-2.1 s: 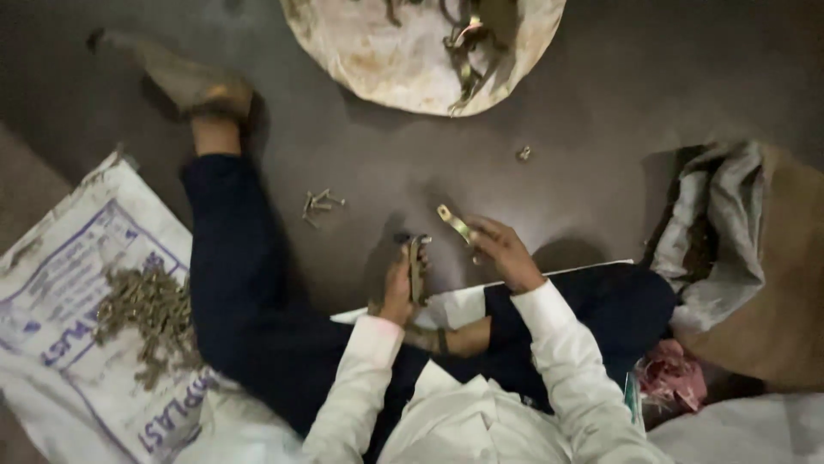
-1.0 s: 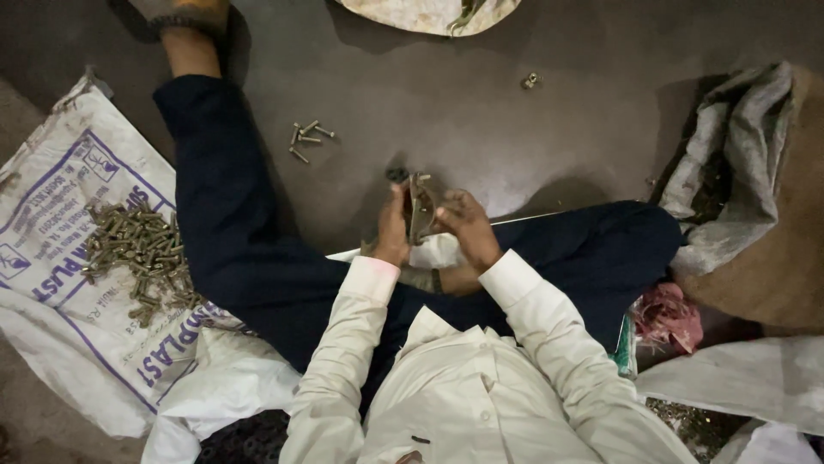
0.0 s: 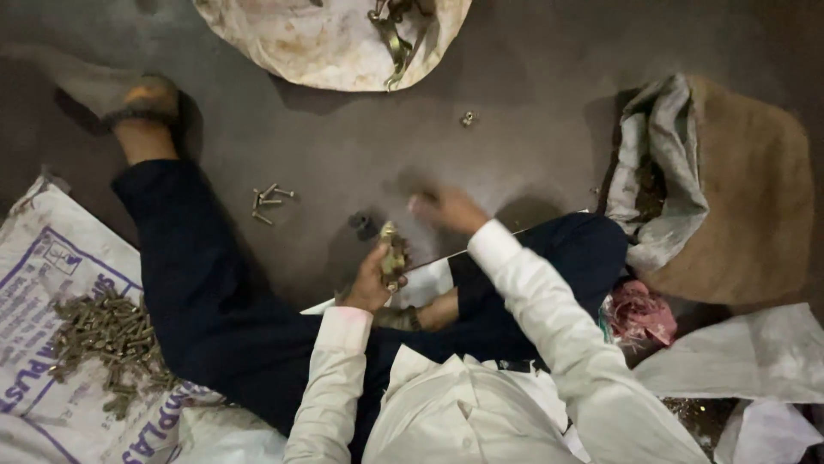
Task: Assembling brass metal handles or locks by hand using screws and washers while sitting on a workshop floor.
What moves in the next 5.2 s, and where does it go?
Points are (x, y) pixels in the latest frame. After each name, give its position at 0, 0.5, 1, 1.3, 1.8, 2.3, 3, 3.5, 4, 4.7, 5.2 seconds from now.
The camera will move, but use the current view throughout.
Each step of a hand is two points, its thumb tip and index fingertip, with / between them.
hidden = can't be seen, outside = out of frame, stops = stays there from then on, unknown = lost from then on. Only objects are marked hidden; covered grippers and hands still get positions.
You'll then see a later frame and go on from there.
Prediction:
brass clamp half with bolts and plates: (390, 255) (382, 252) (377, 248) (377, 249) (383, 250) (387, 248) (385, 247) (362, 243) stops
curved brass clamp strap: (393, 250) (383, 245) (384, 246) (386, 247) (390, 248) (395, 247) (391, 245) (364, 237) stops
small hex nut: (466, 121) (433, 177) (398, 235) hidden hidden hidden hidden hidden hidden hidden hidden
left hand: (386, 248)/(404, 243) (386, 253)/(384, 232) (401, 260)/(372, 227) (409, 259)/(374, 228) (413, 259)/(383, 227) (408, 261)/(382, 228) (413, 258)/(382, 226) (382, 244)/(361, 220) (385, 247)/(367, 226) (385, 245)/(363, 221) (381, 244)/(360, 222)
right hand: (409, 206)/(419, 199) (451, 153)/(458, 150) (403, 239)/(400, 231) (396, 247)/(390, 235) (402, 242)/(393, 238) (397, 258)/(407, 232) (394, 233)/(400, 231) (423, 245)/(419, 236) (404, 275)/(383, 269) (398, 280)/(405, 261) (390, 277)/(394, 263)

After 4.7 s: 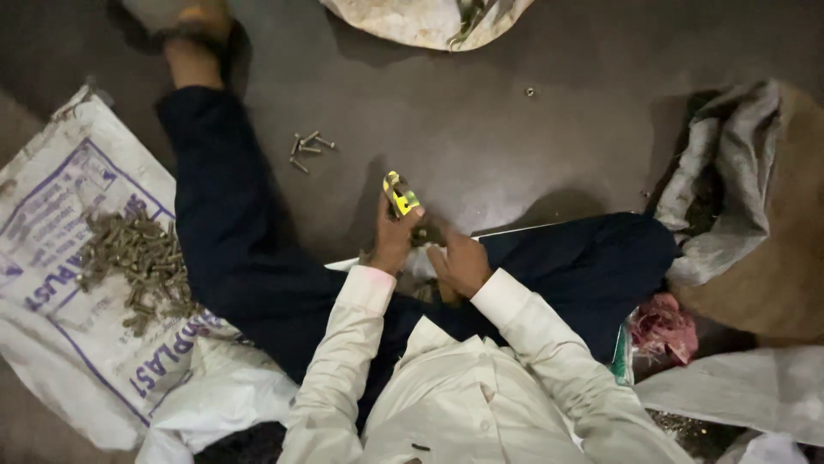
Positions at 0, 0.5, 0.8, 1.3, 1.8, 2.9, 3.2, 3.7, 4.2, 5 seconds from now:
brass clamp half with bolts and plates: (399, 202) (397, 200) (400, 204) (445, 207) hidden hidden hidden hidden hidden hidden
curved brass clamp strap: (403, 200) (401, 197) (404, 201) (449, 198) hidden hidden hidden hidden hidden hidden
curved brass clamp half: hidden hidden hidden hidden hidden (408, 188) (419, 191) (436, 194) (433, 194) (427, 205)
brass bolt: (326, 142) (326, 142) (326, 142) (326, 142) (326, 142) (326, 142) (326, 142) (355, 174) (447, 178) (437, 195)
brass bolt: hidden hidden hidden hidden hidden (303, 144) (303, 144) (375, 169) (451, 196) hidden
left hand: (421, 211)/(402, 183) (417, 209)/(398, 183) (419, 213)/(400, 185) (425, 216)/(448, 209) (452, 230)/(456, 212) (412, 199)/(423, 188) (433, 219)/(437, 218) (430, 215)/(433, 214) (426, 213)/(431, 209) (423, 215)/(425, 221)
right hand: (429, 248)/(439, 230) (422, 243)/(428, 229) (412, 239)/(424, 240) (451, 202)/(459, 189) (332, 316)/(299, 315) (423, 196)/(421, 190) (333, 160)/(321, 139) (361, 174)/(360, 166) (457, 176)/(442, 170) (442, 196)/(432, 194)

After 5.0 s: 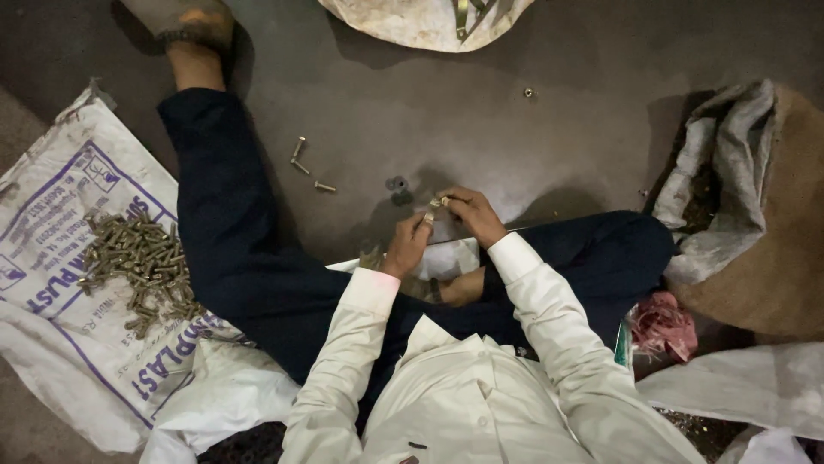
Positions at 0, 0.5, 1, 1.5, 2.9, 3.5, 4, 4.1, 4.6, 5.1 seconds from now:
curved brass clamp half: (431, 211) (428, 210) (430, 209) (386, 200) (373, 209) (385, 213) (401, 220) (399, 221) (402, 225) (396, 217)
brass bolt: (442, 201) (427, 200) (435, 198) hidden (373, 182) (398, 186) (414, 192) (413, 192) (414, 198) (408, 190)
brass bolt: hidden hidden hidden (433, 229) hidden (405, 247) (414, 253) (413, 255) hidden hidden
black washer: hidden hidden (402, 198) hidden (442, 180) (389, 188) hidden hidden hidden hidden
black washer: hidden hidden hidden hidden (410, 202) hidden hidden hidden (427, 200) (400, 190)
left hand: (428, 222)/(429, 227) (425, 221)/(427, 220) (427, 219)/(431, 213) (397, 204)/(406, 199) (368, 200)/(363, 182) (381, 197)/(386, 194) (391, 199)/(407, 198) (392, 199)/(406, 202) (398, 199)/(415, 200) (387, 196)/(402, 209)
right hand: (447, 203)/(436, 200) (441, 205)/(437, 202) (447, 202)/(439, 198) (441, 226)/(443, 210) (430, 189)/(433, 182) (415, 208)/(414, 198) (429, 214)/(425, 203) (432, 216)/(430, 206) (433, 205)/(426, 192) (430, 241)/(424, 242)

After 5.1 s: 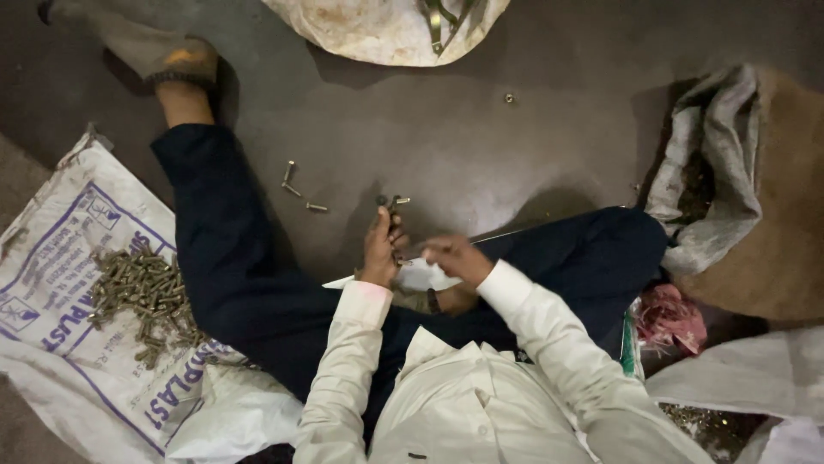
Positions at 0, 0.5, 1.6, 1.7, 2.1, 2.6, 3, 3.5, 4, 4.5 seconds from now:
flat brass hook plate: hidden hidden hidden hidden hidden hidden (692, 146) (433, 215) (395, 211) (401, 208)
flat copper-toned hook plate: hidden hidden hidden hidden hidden hidden (690, 187) (459, 208) (442, 241) (404, 257)
left hand: (381, 209)/(397, 221) (378, 212)/(394, 227) (379, 207)/(393, 220) (378, 208)/(393, 211) (383, 205)/(397, 210) (384, 207)/(398, 208) (381, 208)/(395, 213) (394, 210)/(414, 204) (378, 206)/(397, 204) (388, 202)/(406, 204)
right hand: (426, 250)/(421, 251) (401, 278)/(393, 264) (683, 153)/(714, 154) (683, 154)/(706, 162) (678, 165)/(689, 165) (670, 161)/(683, 159) (693, 177)/(687, 172) (458, 218)/(459, 226) (442, 250)/(438, 242) (410, 263)/(410, 260)

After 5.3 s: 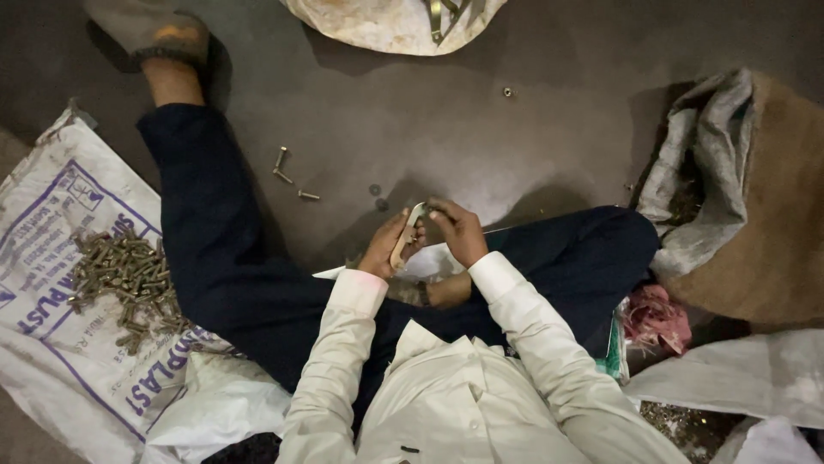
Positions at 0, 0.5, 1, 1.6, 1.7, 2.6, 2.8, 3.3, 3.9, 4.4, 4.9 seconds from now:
curved brass clamp half: (403, 237) (398, 233) (390, 225) (383, 223) (384, 224) (395, 228) (398, 228) (395, 232) (399, 228) (387, 223) (410, 230)
brass bolt: hidden (419, 206) (401, 190) (392, 191) (390, 191) (408, 196) stops
flat brass hook plate: (415, 217) (406, 218) (392, 205) (384, 201) (383, 205) (397, 212) (400, 212) (398, 215) (401, 212) (403, 210) hidden
flat copper-toned hook plate: (400, 247) (398, 247) (393, 240) (387, 231) (387, 238) (398, 244) (401, 243) (396, 246) (399, 243) (403, 240) hidden
curved brass clamp strap: hidden hidden hidden hidden hidden (436, 161) (449, 208) (429, 217) (417, 223) (424, 220) (413, 217)
left hand: (404, 211)/(416, 217) (395, 207)/(410, 211) (379, 198)/(396, 205) (371, 203)/(390, 205) (372, 203)/(387, 206) (386, 206)/(399, 203) (390, 204)/(407, 216) (388, 206)/(402, 205) (391, 202)/(408, 205) (367, 200)/(402, 195) (407, 222)/(420, 214)
right hand: (433, 216)/(429, 202) (437, 218)/(442, 202) (411, 262)/(401, 249) (406, 252)/(402, 237) (430, 181)/(430, 178) (449, 176)/(445, 166) (463, 222)/(456, 203) (443, 230)/(435, 214) (420, 234)/(421, 215) (427, 231)/(424, 208) (430, 211)/(429, 175)

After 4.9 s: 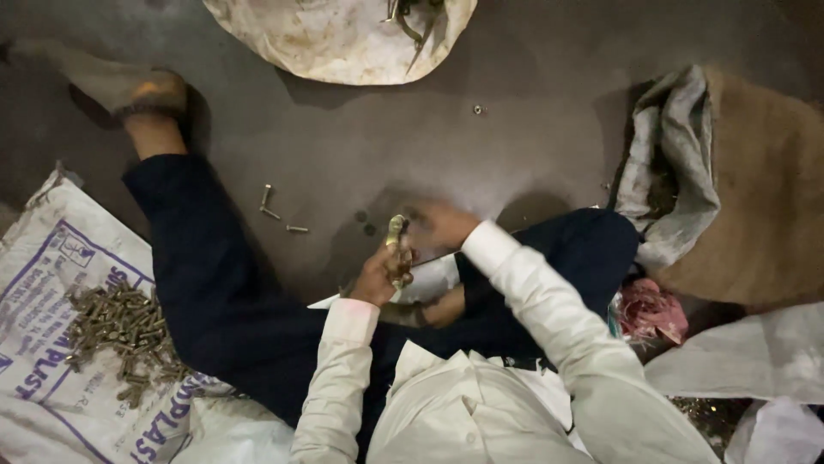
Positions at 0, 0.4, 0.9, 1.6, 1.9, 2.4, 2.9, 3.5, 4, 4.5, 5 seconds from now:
small hex nut: (478, 110) (452, 157) (415, 228) (402, 234) hidden hidden hidden hidden hidden hidden hidden
curved brass clamp half: (395, 253) (388, 246) (382, 243) (389, 246) (386, 246) (393, 249) (400, 254) (362, 234) (375, 243) (378, 241) (365, 239)
curved brass clamp strap: (397, 240) (389, 238) (392, 242) (400, 245) (397, 244) (403, 245) (405, 248) (365, 228) (380, 241) (382, 237) (370, 236)
left hand: (391, 245)/(403, 236) (393, 245)/(391, 223) (413, 256)/(379, 220) (424, 258)/(388, 222) (414, 254)/(389, 222) (426, 262)/(389, 227) (431, 264)/(400, 228) (384, 236)/(368, 220) (399, 249)/(380, 229) (400, 243)/(375, 218) (387, 241)/(366, 223)
right hand: (412, 232)/(408, 198) (480, 136)/(476, 128) (419, 229)/(415, 222) (413, 233)/(422, 217) (401, 260)/(409, 229) (404, 248)/(412, 230) (408, 235)/(412, 234) (417, 248)/(411, 239) (418, 275)/(401, 268) (407, 280)/(414, 276) (402, 277)/(404, 266)

